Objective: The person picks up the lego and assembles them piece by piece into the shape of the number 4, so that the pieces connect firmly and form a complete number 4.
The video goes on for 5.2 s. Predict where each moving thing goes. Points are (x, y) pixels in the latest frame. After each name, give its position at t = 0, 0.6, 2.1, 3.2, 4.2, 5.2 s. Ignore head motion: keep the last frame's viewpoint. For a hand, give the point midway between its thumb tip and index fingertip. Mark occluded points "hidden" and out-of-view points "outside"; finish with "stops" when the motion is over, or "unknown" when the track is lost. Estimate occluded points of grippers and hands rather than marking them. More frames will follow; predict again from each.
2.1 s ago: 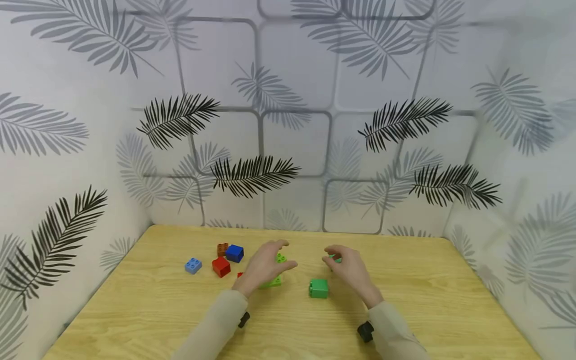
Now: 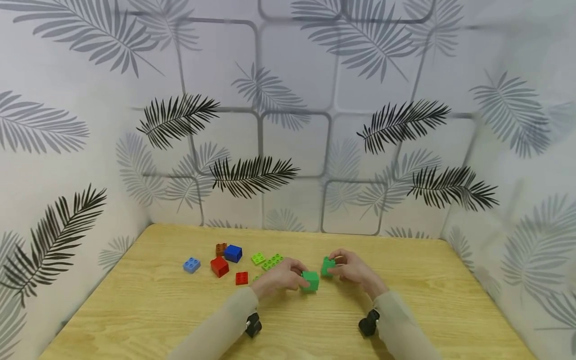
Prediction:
green square brick: (311, 281) (302, 266) (307, 265) stops
green square brick: (328, 267) (318, 270) (307, 280) stops
left hand: (310, 271) (303, 257) (311, 255) (312, 258) (312, 265) (283, 265)
right hand: (326, 258) (317, 263) (308, 267) (309, 267) (310, 260) (309, 257)

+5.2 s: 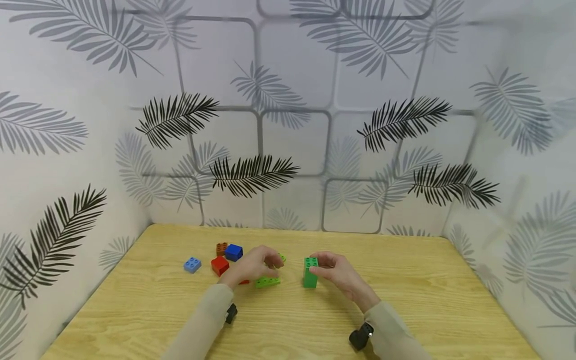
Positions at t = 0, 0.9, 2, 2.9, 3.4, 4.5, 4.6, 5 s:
long lime green plate: (267, 282) (270, 278) (282, 253) (300, 255) (306, 256) stops
left hand: (283, 264) (278, 271) (290, 247) (308, 248) (312, 249) stops

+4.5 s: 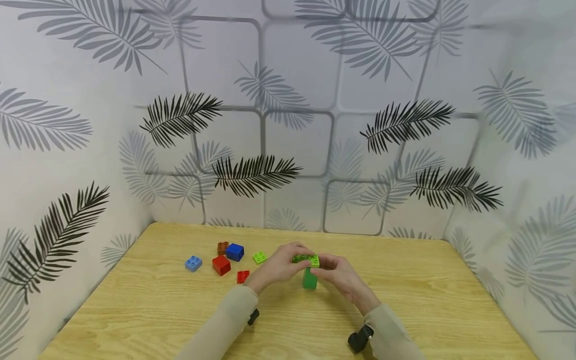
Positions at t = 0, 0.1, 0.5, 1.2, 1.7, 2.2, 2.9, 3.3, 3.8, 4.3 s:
long lime green plate: (281, 259) (281, 259) (281, 259) (281, 259) (281, 259) (279, 259) (283, 263) (283, 252) (286, 249) (292, 255)
left hand: (314, 252) (314, 253) (314, 253) (301, 254) (284, 253) (285, 255) (287, 258) (289, 246) (297, 243) (305, 249)

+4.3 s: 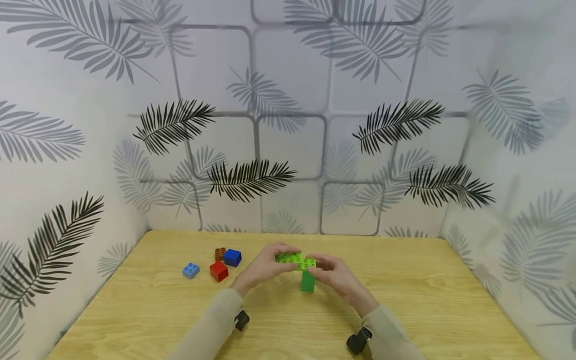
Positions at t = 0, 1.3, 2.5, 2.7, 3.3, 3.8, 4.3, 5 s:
small flat red plate: (241, 284) (241, 284) (241, 284) (241, 284) (243, 281) (251, 275) (263, 267) (278, 268)
left hand: (302, 252) (301, 252) (267, 262) (262, 268) (253, 275) (261, 269) (274, 258) (287, 256)

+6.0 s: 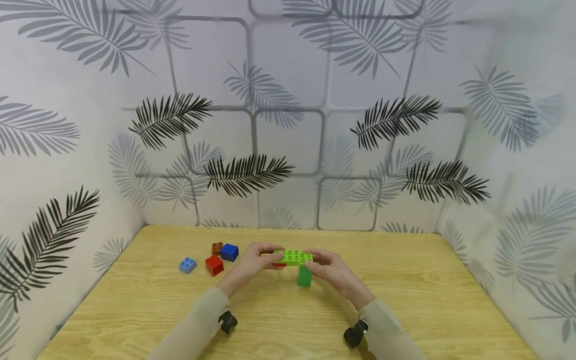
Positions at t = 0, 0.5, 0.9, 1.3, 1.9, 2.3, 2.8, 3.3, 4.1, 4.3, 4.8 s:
small lime green square plate: (255, 258) (255, 258) (255, 258) (255, 258) (255, 258) (259, 261) (259, 262) (263, 243) (294, 244) (301, 247) (306, 252)
left hand: (286, 246) (286, 246) (283, 244) (268, 242) (264, 251) (264, 257) (264, 259) (271, 236) (298, 239) (303, 243) (308, 249)

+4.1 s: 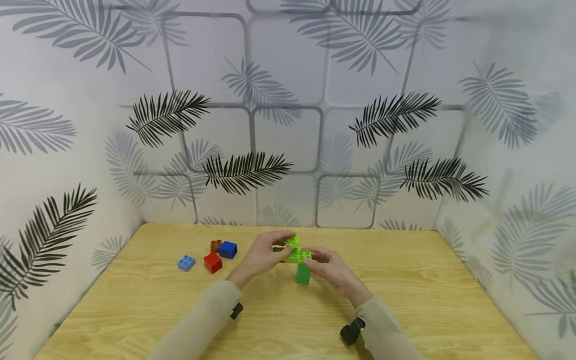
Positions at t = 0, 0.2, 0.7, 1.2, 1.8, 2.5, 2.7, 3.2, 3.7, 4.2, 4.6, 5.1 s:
small lime green square plate: (292, 242) (299, 245) (305, 249) stops
left hand: (296, 236) (302, 240) (307, 247) (306, 247) (307, 249) (305, 248) (298, 247) (277, 240) (252, 232) (238, 235) (238, 241) (239, 245)

